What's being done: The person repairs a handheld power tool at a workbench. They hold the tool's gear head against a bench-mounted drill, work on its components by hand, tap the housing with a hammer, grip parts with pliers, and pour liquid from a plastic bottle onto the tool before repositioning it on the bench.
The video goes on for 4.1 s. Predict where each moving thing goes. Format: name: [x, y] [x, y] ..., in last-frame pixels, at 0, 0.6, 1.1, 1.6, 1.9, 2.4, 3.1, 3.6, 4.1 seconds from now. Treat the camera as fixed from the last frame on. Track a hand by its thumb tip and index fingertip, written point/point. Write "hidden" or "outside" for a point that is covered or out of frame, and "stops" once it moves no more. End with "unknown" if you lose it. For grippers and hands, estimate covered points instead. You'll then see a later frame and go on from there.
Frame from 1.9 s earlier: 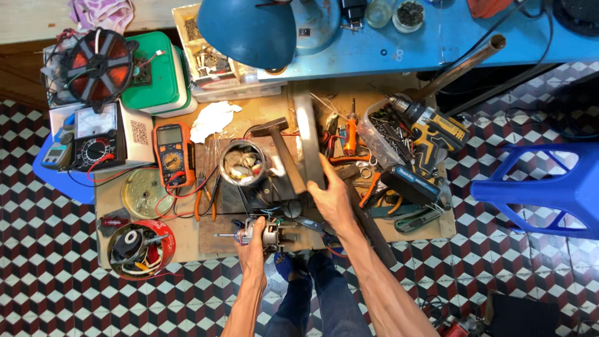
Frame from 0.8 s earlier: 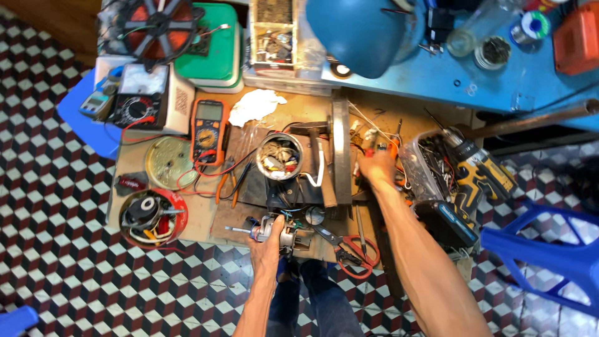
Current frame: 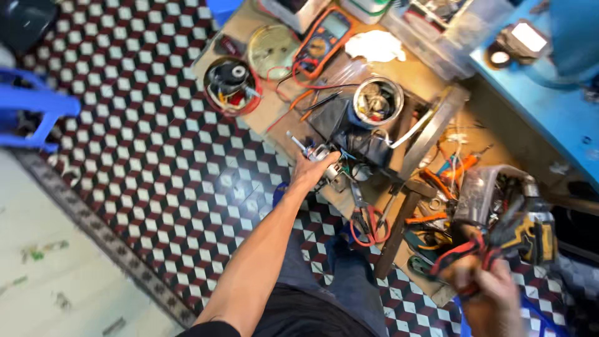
red and black needle-nose pliers: [477, 251] [360, 207] [357, 199] [353, 194] [350, 196] [355, 199] [364, 211] [360, 211] [358, 208]
left hand: [335, 155]/[311, 150] [330, 157]/[302, 152] [330, 156]/[298, 155] [327, 149]/[304, 158] [326, 150]/[301, 157] [306, 157]/[296, 152] [290, 169]/[303, 158] [290, 170]/[304, 160] [293, 162]/[304, 156]
right hand: [466, 255]/[451, 229] [362, 221]/[356, 227] [359, 204]/[355, 215] [360, 199]/[360, 217] [356, 201]/[355, 221] [358, 207]/[360, 223] [362, 219]/[365, 237] [358, 218]/[360, 238] [359, 219]/[349, 228]

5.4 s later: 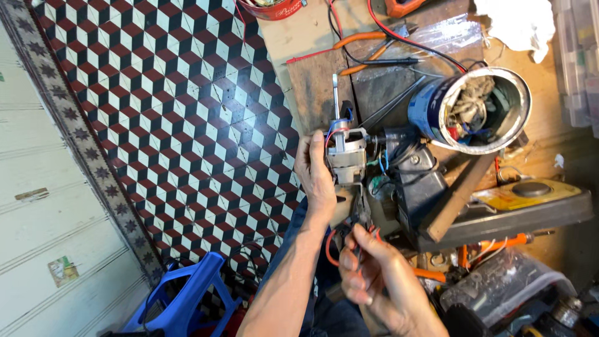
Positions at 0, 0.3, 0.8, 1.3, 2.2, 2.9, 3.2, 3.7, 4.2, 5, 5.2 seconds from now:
silver fan motor with shaft: [345, 155] [347, 154] [348, 156] [351, 153] [352, 153] [348, 142] [347, 144] [346, 142] stops
red and black needle-nose pliers: [362, 225] [361, 225] [358, 225] [365, 239] [366, 259] [349, 232] [345, 227] [354, 219] [362, 224] [358, 240] [361, 232]
left hand: [314, 133]/[326, 148] [311, 135]/[322, 156] [312, 134]/[322, 156] [321, 127]/[330, 141] [361, 140]/[335, 138] [361, 117]/[334, 116] [360, 121]/[332, 117] [359, 115]/[327, 94] [354, 116]/[348, 98] stops
right hand: [363, 228]/[353, 246] [356, 230]/[348, 253] [354, 232]/[340, 251] [363, 254]/[339, 255] [354, 272]/[344, 270] [341, 243]/[331, 238] [336, 238]/[326, 234] [346, 229]/[336, 228] [349, 233]/[341, 248] [353, 253]/[335, 250] [353, 248]/[336, 244]

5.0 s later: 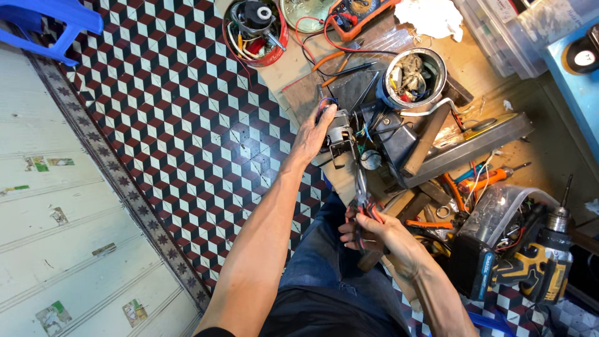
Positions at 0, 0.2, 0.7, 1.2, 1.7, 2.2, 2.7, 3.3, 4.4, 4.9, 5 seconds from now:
silver fan motor with shaft: [337, 129] [337, 130] [336, 136] [338, 129] [339, 133] [339, 133] [338, 134] [336, 129] [341, 152] [334, 167] [334, 167]
red and black needle-nose pliers: [363, 202] [365, 196] [362, 195] [364, 184] [368, 192] [366, 194] [360, 195] [377, 212] [365, 242] [306, 252] [299, 246]
left hand: [333, 106]/[328, 100] [332, 108]/[328, 101] [329, 114]/[326, 111] [327, 110]/[320, 109] [324, 125]/[327, 127] [323, 126]/[328, 129] [321, 125]/[326, 129] [320, 117]/[326, 118] [327, 138]/[327, 138] [300, 169]/[308, 148] [301, 174]/[320, 153]
right hand: [361, 212]/[349, 216] [361, 209]/[349, 212] [359, 204]/[347, 209] [366, 194]/[362, 208] [369, 200]/[365, 218] [366, 204]/[360, 220] [358, 204]/[353, 220] [368, 227]/[355, 229] [352, 252]/[345, 251] [293, 250]/[289, 243] [286, 242]/[276, 238]

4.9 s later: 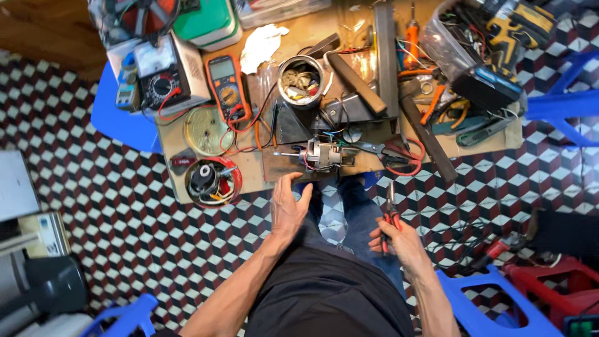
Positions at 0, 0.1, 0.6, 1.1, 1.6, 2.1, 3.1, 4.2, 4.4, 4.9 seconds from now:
silver fan motor with shaft: [322, 154] [322, 154] [323, 164] [325, 165] [327, 166] [327, 166] [327, 157] [325, 151] [326, 151] [321, 164]
red and black needle-nose pliers: [390, 212] [382, 215] [356, 189] [366, 197] [376, 214] [369, 202] [390, 178] [410, 154] stops
left hand: [312, 184]/[298, 170] [317, 185]/[305, 162] [319, 183]/[329, 147] [323, 183]/[332, 149] [339, 181]/[342, 153] [341, 182]/[341, 156] [309, 167]/[301, 151] [288, 135]/[288, 146] [288, 136]/[290, 140] [288, 141]/[291, 151]
right hand: [383, 222]/[377, 223] [373, 225]/[367, 233] [349, 196]/[352, 198] [356, 201]/[353, 205] [369, 223]/[364, 226] [362, 211]/[361, 211] [381, 180]/[380, 194] [372, 208]/[381, 200] [376, 211]/[386, 203] [383, 218]/[395, 207]

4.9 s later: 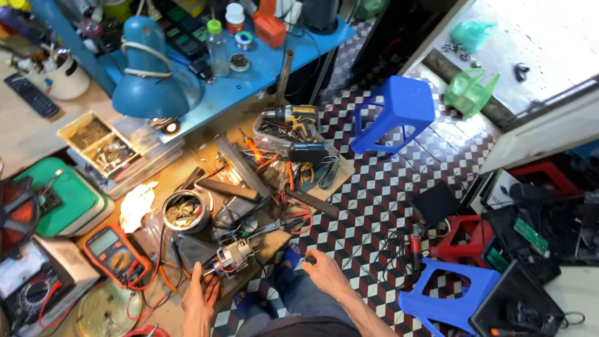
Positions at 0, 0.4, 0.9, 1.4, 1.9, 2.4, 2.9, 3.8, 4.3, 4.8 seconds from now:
silver fan motor with shaft: [235, 256] [239, 255] [244, 241] [244, 241] [242, 245] [235, 254] stops
small black capacitor with wires: hidden hidden hidden [246, 227] [277, 242] [255, 271] [252, 274] [283, 258] [268, 246] [271, 246]
left hand: [197, 255]/[204, 264] [218, 246]/[218, 254] [219, 237]/[215, 233] [256, 226]/[249, 216] [227, 254]/[228, 248] [255, 278]/[251, 263] [245, 281]/[243, 270] [237, 284]/[237, 281] [230, 290]/[224, 290] [236, 280]/[229, 281]
right hand: [302, 262]/[307, 251] [323, 269]/[327, 260] [312, 247]/[315, 237] [276, 243]/[276, 226] [277, 249]/[271, 249] [264, 273]/[259, 270] [265, 276]/[260, 266] [273, 260]/[269, 264] [264, 254]/[261, 256] [265, 255]/[264, 253]

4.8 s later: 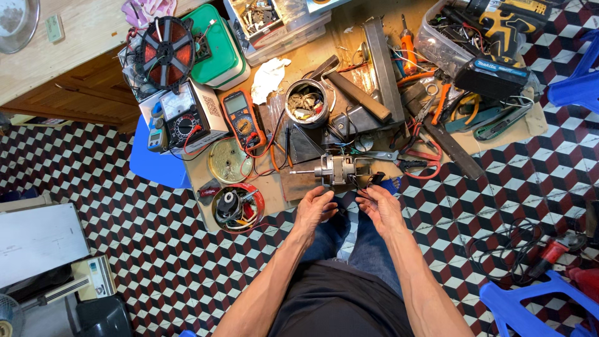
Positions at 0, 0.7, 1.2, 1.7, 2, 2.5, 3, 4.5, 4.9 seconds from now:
silver fan motor with shaft: [337, 169] [337, 169] [337, 169] [341, 160] [330, 159] [334, 162] [329, 153] [332, 146] [331, 143]
clear plastic bottle with green cap: hidden hidden outside outside outside [453, 1] [399, 140] [386, 113] [370, 113]
left hand: [330, 192]/[324, 188] [318, 187]/[315, 186] [307, 169]/[307, 170] [338, 153]/[337, 153] [335, 150]/[328, 153] [315, 161]/[329, 165] [300, 151]/[331, 152] [306, 144]/[337, 144] [306, 141]/[337, 142]
right hand: [367, 184]/[367, 180] [366, 178]/[366, 171] [395, 130]/[393, 121] outside outside [435, 37]/[434, 14] [408, 150]/[396, 130] [399, 119]/[397, 98] [372, 122]/[389, 95]

